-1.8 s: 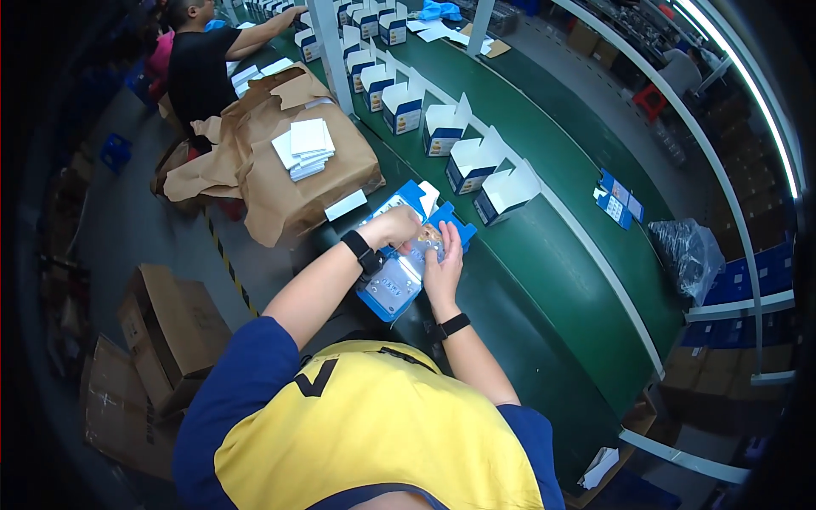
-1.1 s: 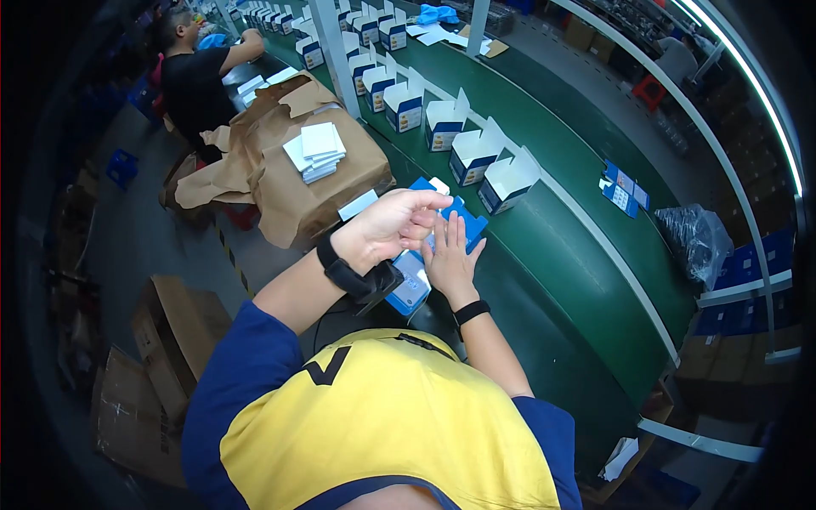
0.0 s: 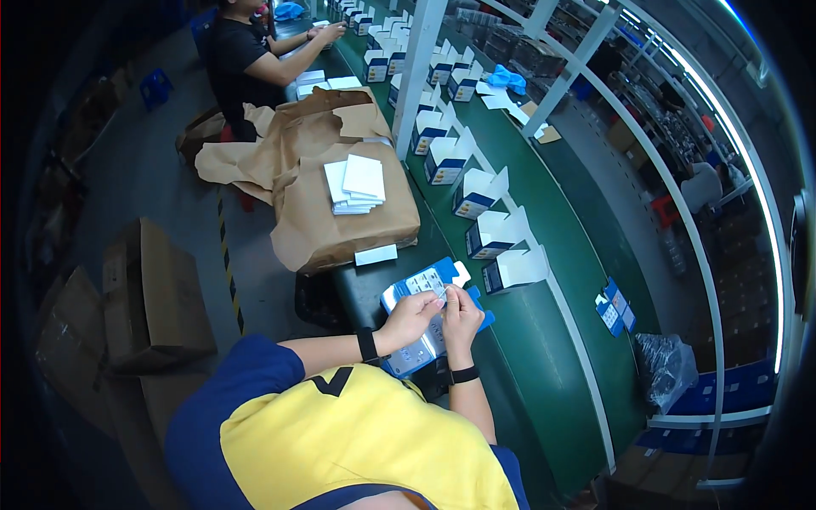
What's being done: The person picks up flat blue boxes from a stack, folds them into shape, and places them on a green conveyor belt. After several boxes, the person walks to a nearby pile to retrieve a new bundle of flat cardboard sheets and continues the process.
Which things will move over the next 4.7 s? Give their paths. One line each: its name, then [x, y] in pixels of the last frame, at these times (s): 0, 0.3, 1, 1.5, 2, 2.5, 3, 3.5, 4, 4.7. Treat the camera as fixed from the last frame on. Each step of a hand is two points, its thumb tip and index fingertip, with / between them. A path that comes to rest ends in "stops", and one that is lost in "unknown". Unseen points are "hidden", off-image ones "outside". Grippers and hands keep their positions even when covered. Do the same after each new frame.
blue cardboard box: [427, 312] [427, 312] [427, 312] [450, 321] [502, 408] [540, 460] [537, 458] [528, 446] stops
left hand: [441, 302]/[437, 312] [432, 313]/[430, 322] [419, 292]/[417, 264] [446, 289]/[433, 269] [499, 379]/[502, 361] [497, 470]/[517, 443] [486, 449]/[539, 416] [475, 458]/[516, 438] [476, 451]/[541, 427] [490, 452]/[543, 414]
right hand: [449, 289]/[448, 287] [463, 285]/[456, 285] [473, 347]/[482, 343] [447, 347]/[487, 341] [470, 417]/[528, 400] [511, 463]/[570, 464] [527, 482]/[557, 432] [536, 447]/[559, 419] [509, 436]/[534, 412] [551, 439]/[560, 407]

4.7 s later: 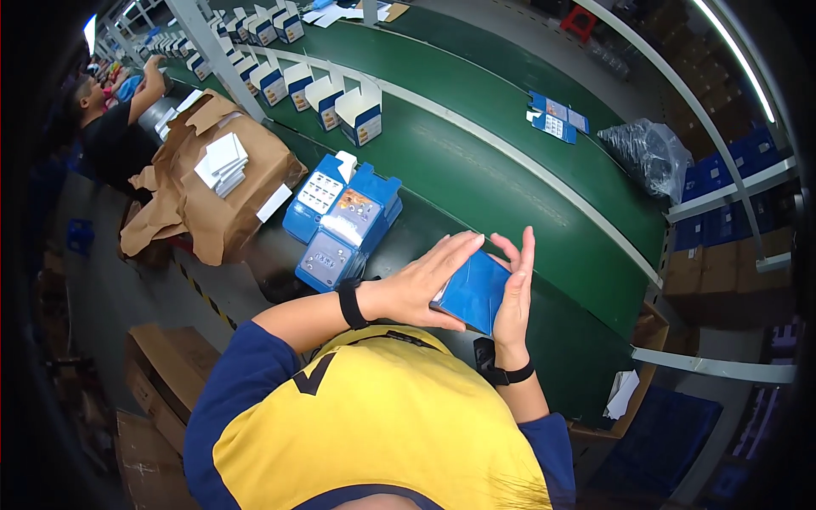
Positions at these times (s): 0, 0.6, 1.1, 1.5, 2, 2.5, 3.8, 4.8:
blue cardboard box: [473, 291] [506, 197] [436, 153] stops
blue cardboard box: [342, 219] [342, 219] [343, 218] [346, 220] [470, 275] [494, 304] [474, 285] [495, 254]
left hand: [462, 325]/[484, 243] [348, 219]/[323, 163] [352, 221]/[321, 162] [345, 210]/[303, 178] [444, 284]/[456, 226] [453, 295]/[473, 232] [453, 325]/[479, 249] [445, 285]/[492, 267]
right hand: [519, 270]/[517, 228] [494, 217]/[539, 198] [363, 254]/[388, 226] [380, 256]/[410, 215] [452, 303]/[523, 243] [483, 358]/[531, 258] [464, 284]/[477, 248] [520, 263]/[511, 242]

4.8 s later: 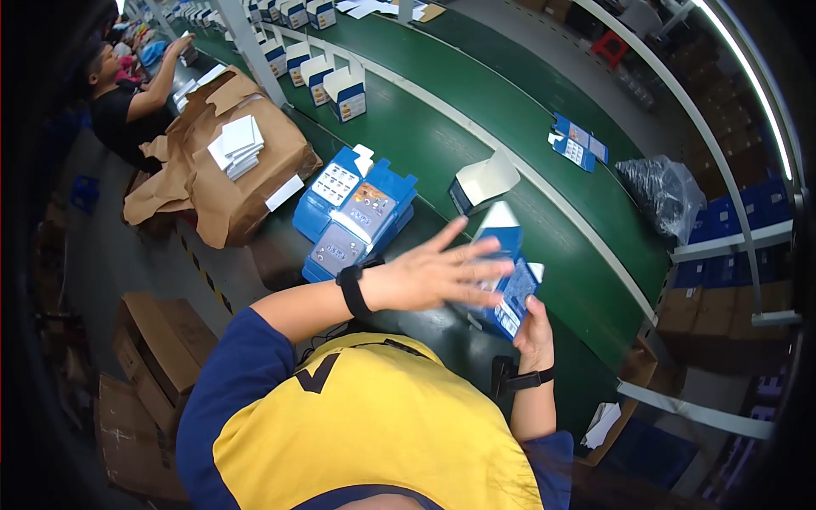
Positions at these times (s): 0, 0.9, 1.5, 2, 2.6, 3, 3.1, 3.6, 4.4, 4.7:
blue cardboard box: [505, 278] [509, 193] stops
blue cardboard box: [353, 214] [430, 226] [502, 306] [480, 303] [484, 302] [471, 302] [463, 301] [468, 301] [548, 230] [530, 230]
left hand: [444, 302]/[498, 290] [393, 219]/[379, 176] [458, 372]/[501, 291] [452, 306]/[473, 224] [454, 340]/[485, 299] [453, 347]/[484, 266] [447, 343]/[482, 268] [455, 347]/[482, 253] [399, 257]/[413, 193] [338, 229]/[324, 163]
right hand: [527, 289]/[518, 265] [427, 278]/[438, 259] [468, 324]/[537, 273] [472, 376]/[520, 270] [526, 315]/[539, 264] [475, 309]/[502, 265] [467, 302]/[493, 259] [509, 286]/[504, 255] [529, 253]/[580, 245] [515, 249]/[567, 242]

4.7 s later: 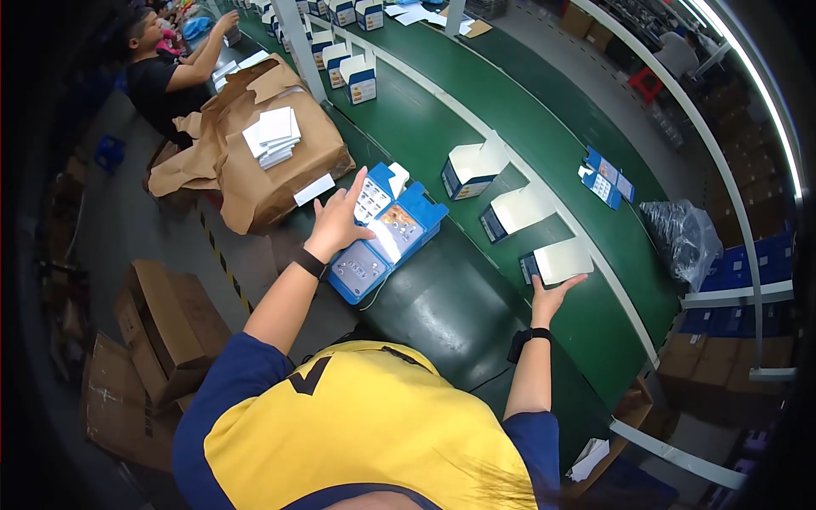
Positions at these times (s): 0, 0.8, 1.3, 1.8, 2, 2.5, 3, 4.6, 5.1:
blue cardboard box: [553, 264] [510, 205] stops
blue cardboard box: [385, 232] [463, 296] [512, 324] [494, 331] [507, 339] [494, 331] [473, 328] [548, 244] [548, 244]
left hand: [369, 236]/[364, 171] [460, 271]/[463, 215] [463, 373]/[506, 301] [463, 329]/[498, 275] [466, 350]/[505, 310] [469, 370]/[509, 301] [457, 370]/[510, 299] [373, 226]/[364, 159] [382, 221]/[355, 162]
right hand: [534, 278]/[585, 278] [445, 337]/[471, 317] [476, 368]/[569, 317] [483, 369]/[540, 298] [521, 344]/[560, 300] [505, 337]/[541, 302] [492, 322]/[514, 285] [456, 287]/[485, 268] [381, 266]/[415, 235]

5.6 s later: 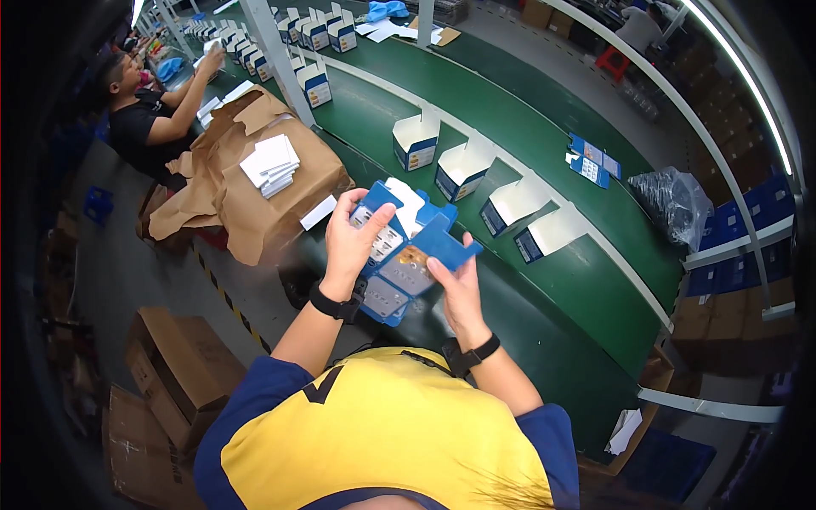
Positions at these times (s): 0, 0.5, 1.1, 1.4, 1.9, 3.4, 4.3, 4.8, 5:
blue cardboard box: [411, 252] [542, 313] [570, 328] [564, 326] [570, 330] [548, 329] [580, 236] stops
blue cardboard box: hidden [398, 247] [398, 247] [398, 247] [398, 247] [398, 247] [464, 276] [513, 303] [524, 308]
left hand: [392, 215]/[358, 183] [513, 295]/[504, 254] [500, 331]/[527, 271] [494, 332]/[527, 284] [505, 370]/[535, 328] [493, 356]/[535, 368] [436, 249]/[438, 212] [515, 283]/[508, 243] [519, 286]/[513, 255]
right hand: [426, 268]/[442, 237] [517, 331]/[557, 278] [539, 365]/[593, 294] [542, 340]/[567, 287] [572, 326]/[584, 282] [554, 318]/[539, 295] [499, 292]/[505, 276] [484, 349]/[506, 317] [501, 337]/[552, 301]

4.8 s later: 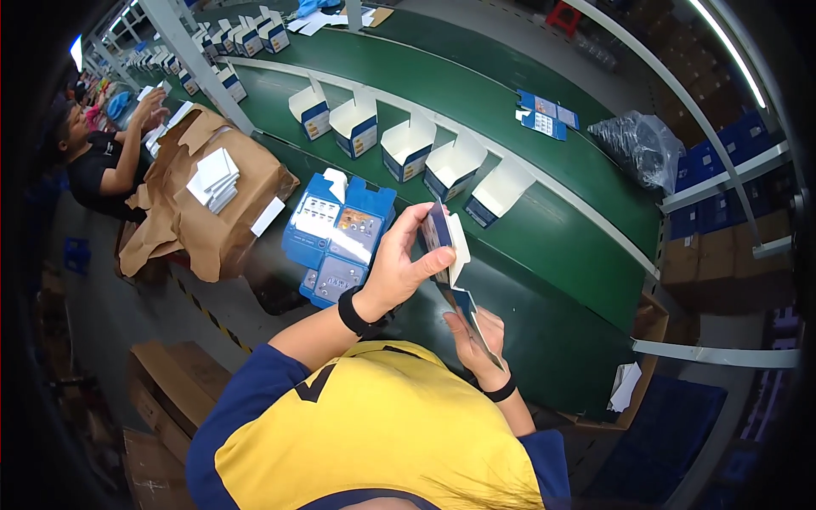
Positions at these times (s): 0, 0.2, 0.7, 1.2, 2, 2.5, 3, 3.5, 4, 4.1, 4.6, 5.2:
blue cardboard box: [456, 274] [468, 278] [469, 275] [487, 283] [483, 290] [462, 292] [456, 295] [464, 293] [501, 229] [538, 195] [485, 194] [485, 194]
blue cardboard box: [338, 237] [338, 237] [338, 237] [338, 237] [338, 237] [338, 237] [338, 237] [338, 237] [338, 237] [338, 237] [334, 238] [391, 263]
left hand: [447, 252]/[439, 210] [453, 255]/[447, 222] [449, 244]/[446, 228] [438, 324]/[452, 254] [461, 336]/[476, 281] [454, 335]/[467, 263] [448, 339]/[470, 255] [454, 334]/[461, 236] [410, 269]/[433, 213] [369, 241]/[355, 177] [335, 237]/[313, 185] [407, 251]/[406, 216]
right hand: [441, 326]/[455, 289] [453, 311]/[503, 265] [435, 309]/[519, 259] [463, 319]/[556, 253] [534, 289]/[532, 233] [467, 294]/[488, 241] [463, 287]/[476, 234] [521, 272]/[506, 231] [515, 246]/[538, 223] [522, 219]/[575, 207] [466, 238]/[501, 232] [416, 318]/[467, 260]

